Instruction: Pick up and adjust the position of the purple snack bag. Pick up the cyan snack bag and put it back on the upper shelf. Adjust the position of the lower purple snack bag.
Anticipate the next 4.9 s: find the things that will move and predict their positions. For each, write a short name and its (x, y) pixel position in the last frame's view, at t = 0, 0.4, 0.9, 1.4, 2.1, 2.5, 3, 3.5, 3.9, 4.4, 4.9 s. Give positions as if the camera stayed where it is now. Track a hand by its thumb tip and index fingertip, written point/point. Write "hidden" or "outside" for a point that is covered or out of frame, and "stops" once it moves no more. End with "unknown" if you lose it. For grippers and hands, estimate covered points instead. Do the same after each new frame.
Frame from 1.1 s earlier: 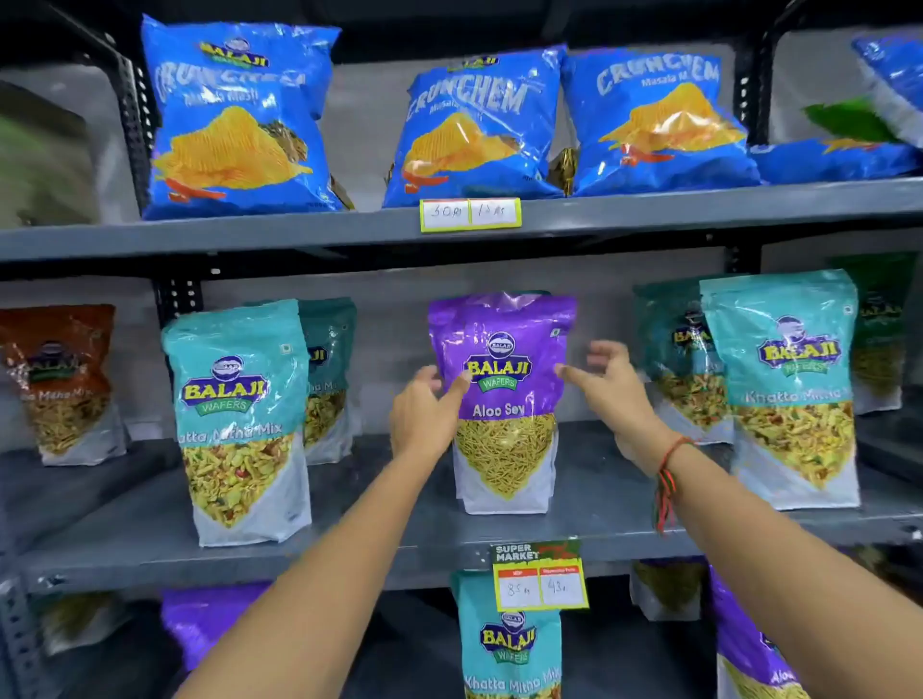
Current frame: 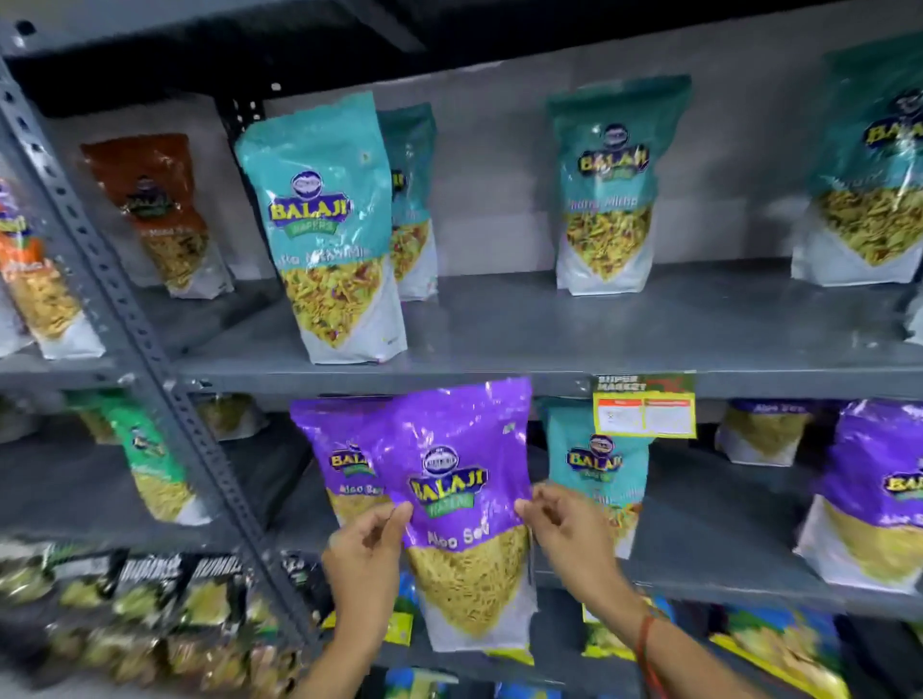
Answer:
purple Balaji Aloo Sev snack bag: (461, 519) (468, 477) (476, 467) (476, 467) (476, 467) (476, 467) (476, 467) (476, 467) (476, 467) (476, 467) (478, 484)
cyan Balaji Khatta Mitha snack bag: (598, 476) (598, 476) (598, 476) (597, 486) (638, 538) (607, 237) (587, 239) (617, 236) (634, 228) (642, 219) (642, 219)
left hand: (405, 505)/(411, 524) (429, 478)/(433, 487) (493, 463)/(481, 449) (571, 466)/(559, 495) (584, 508)/(558, 538) (551, 188)/(516, 239) (569, 235)/(544, 230) (608, 339)/(573, 302) (618, 338)/(571, 287) (435, 483)/(423, 476) (479, 539)/(460, 529)
right hand: (516, 503)/(523, 525) (513, 480)/(520, 496) (555, 471)/(553, 469) (635, 474)/(639, 498) (708, 490)/(759, 548) (684, 186)/(726, 241) (627, 245)/(641, 218) (636, 338)/(643, 290) (652, 329)/(677, 270) (532, 469)/(536, 449) (503, 543)/(512, 520)

